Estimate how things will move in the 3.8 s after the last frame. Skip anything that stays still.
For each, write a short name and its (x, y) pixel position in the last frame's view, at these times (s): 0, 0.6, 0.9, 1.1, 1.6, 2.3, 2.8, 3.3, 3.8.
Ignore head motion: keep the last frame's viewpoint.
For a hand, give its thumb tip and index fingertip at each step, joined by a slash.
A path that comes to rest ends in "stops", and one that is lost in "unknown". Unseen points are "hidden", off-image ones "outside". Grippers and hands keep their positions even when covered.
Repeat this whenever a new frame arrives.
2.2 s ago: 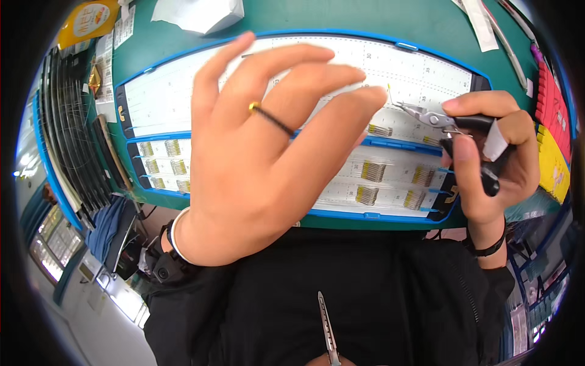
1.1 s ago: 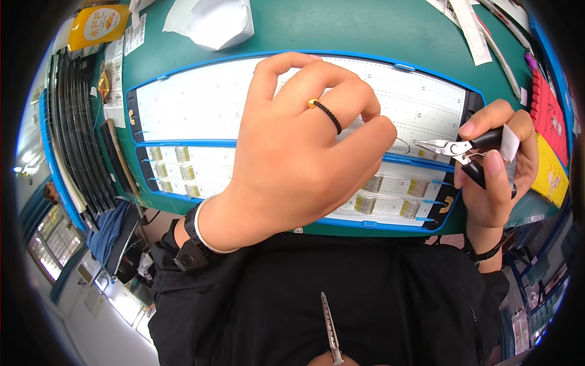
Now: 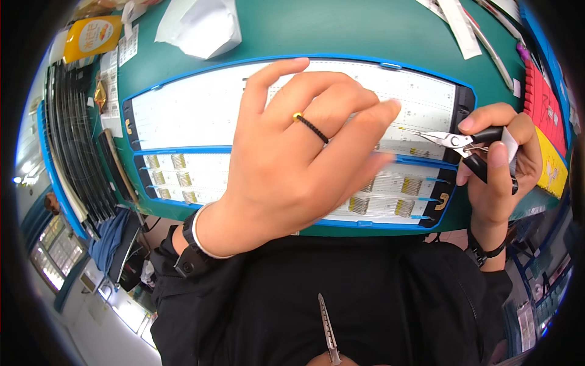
black-handled needle-nose pliers: (468, 144) (463, 170) (460, 172) (461, 175) (456, 175) (456, 170) (459, 175) (456, 176) (460, 173)
yellow-wrapped fishing hook on line: (411, 131) (418, 158) stops
left hand: (364, 156)/(387, 117) (372, 224)/(391, 162) (374, 223)/(386, 162) (377, 222)/(386, 164) (372, 217)/(382, 160) (369, 217)/(380, 155) (370, 221)/(379, 154) unknown
right hand: (490, 143)/(497, 151) (480, 181)/(495, 182) (476, 182)/(493, 185) (477, 183)/(492, 190) (470, 185)/(487, 190) (474, 175)/(491, 185) (476, 182)/(493, 186) (471, 184)/(487, 191) (467, 179)/(490, 187)

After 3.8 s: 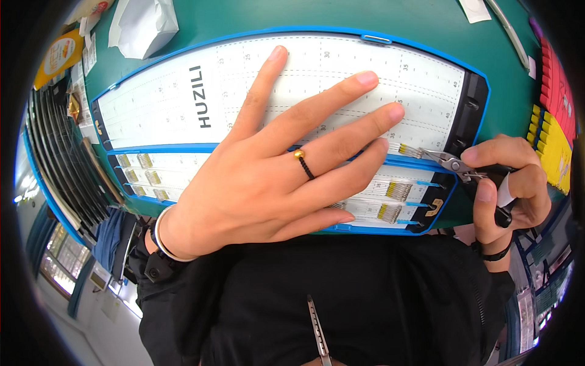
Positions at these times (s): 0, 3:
left hand: (347, 225)/(369, 148) (333, 161)/(323, 99)

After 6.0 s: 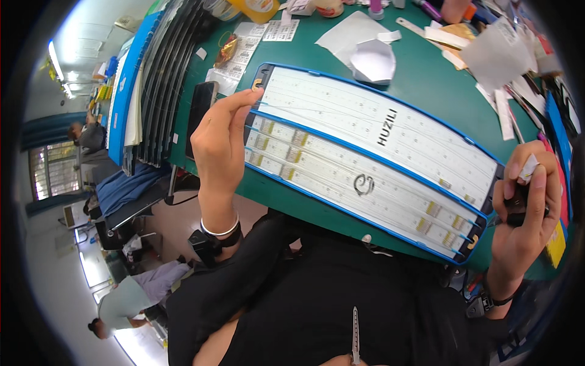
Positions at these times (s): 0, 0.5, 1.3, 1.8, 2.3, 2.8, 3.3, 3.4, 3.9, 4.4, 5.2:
black-handled needle-nose pliers: (516, 205) (469, 187) (466, 184) (464, 182) (465, 184) (466, 187) (478, 190) (470, 188) (463, 188) stops
left hand: (244, 103)/(248, 96) (247, 104)/(244, 97) (246, 106)/(242, 99) (251, 102)/(248, 95) (266, 114)/(265, 99) (297, 117)/(290, 112) (228, 98)/(227, 94) (233, 97)/(230, 93) (235, 96)/(236, 90) (248, 104)/(247, 93) (250, 105)/(237, 88)
right hand: (540, 171)/(521, 173) (472, 170)/(464, 186) (467, 173)/(463, 184) (473, 165)/(465, 177) (474, 159)/(465, 176) (474, 162)/(467, 176) (493, 173)/(480, 181) (484, 174)/(474, 183) (462, 177)/(461, 188) stops

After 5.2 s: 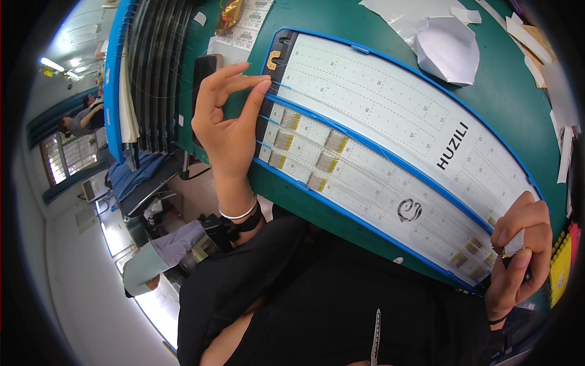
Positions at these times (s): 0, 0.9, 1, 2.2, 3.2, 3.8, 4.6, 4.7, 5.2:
black-handled needle-nose pliers: (508, 259) (526, 263) (527, 263) (523, 245) (519, 236) (512, 242) stops
yellow-wrapped fishing hook on line: hidden (512, 225) (513, 226) (494, 215) (498, 218) (492, 220) stops
yellow-wrapped fishing hook on line: hidden (510, 222) (510, 222) (494, 211) (496, 206) (489, 160) stops
left hand: (264, 85)/(244, 64) (478, 205)/(509, 180) (481, 205)/(511, 181) (474, 203)/(483, 182) (475, 205)/(485, 187) (468, 243)/(490, 205) (447, 255)/(462, 211) (448, 251)/(464, 212) (438, 221)/(466, 208)
right hand: (514, 250)/(508, 248) (516, 230)/(527, 231) (519, 231)/(529, 232) (519, 260)/(549, 237) (519, 256)/(538, 239) (519, 248)/(528, 259) stops

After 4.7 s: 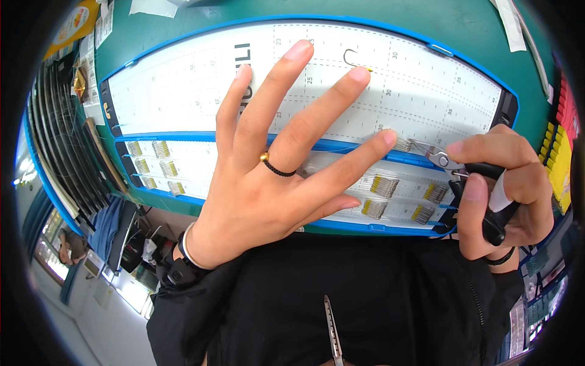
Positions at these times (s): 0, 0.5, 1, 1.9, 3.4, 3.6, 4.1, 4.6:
black-handled needle-nose pliers: (455, 167) (454, 163) (517, 193) (498, 176) (480, 180) (484, 179) stops
yellow-wrapped fishing hook on line: (354, 62) (354, 62) (354, 62) (442, 152) stops
left hand: (355, 202)/(361, 141) (320, 169)/(343, 139) (374, 136)/(405, 120) (416, 151)/(433, 148) (392, 240)/(398, 151) (391, 238)/(394, 147) (398, 233)/(403, 147) (397, 229)/(403, 145)
right hand: (478, 172)/(500, 194) (479, 165)/(501, 189) (533, 202)/(544, 190) (516, 198)/(526, 171) (490, 191)/(512, 200) (496, 189)/(517, 199) (497, 184)/(516, 199) (494, 190)/(519, 203)

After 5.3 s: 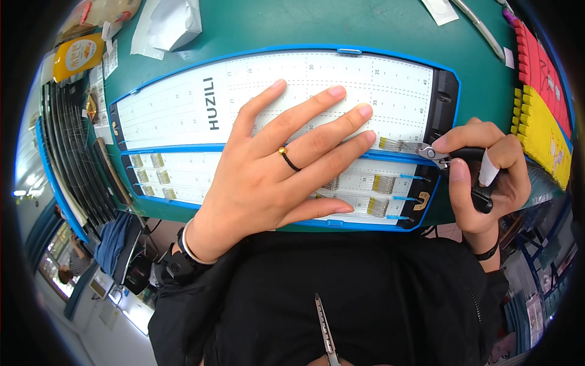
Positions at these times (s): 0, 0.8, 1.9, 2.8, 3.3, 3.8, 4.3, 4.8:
black-handled needle-nose pliers: (441, 158) (556, 220) (545, 175) (560, 182) hidden outside (395, 182) (362, 160)
fishing line rig with paired hooks: hidden hidden hidden hidden hidden hidden (246, 173) (226, 165)
left hand: (350, 216)/(360, 140) (341, 208)/(348, 129) (325, 185)/(359, 131) (328, 174)/(365, 130) (429, 365)/(496, 360) (132, 278)/(140, 253) (123, 149)/(114, 146) (125, 145)/(118, 142)
right hand: (451, 158)/(482, 167) (559, 202)/(563, 198) (547, 168)/(553, 167) (565, 168)/(563, 164) unknown

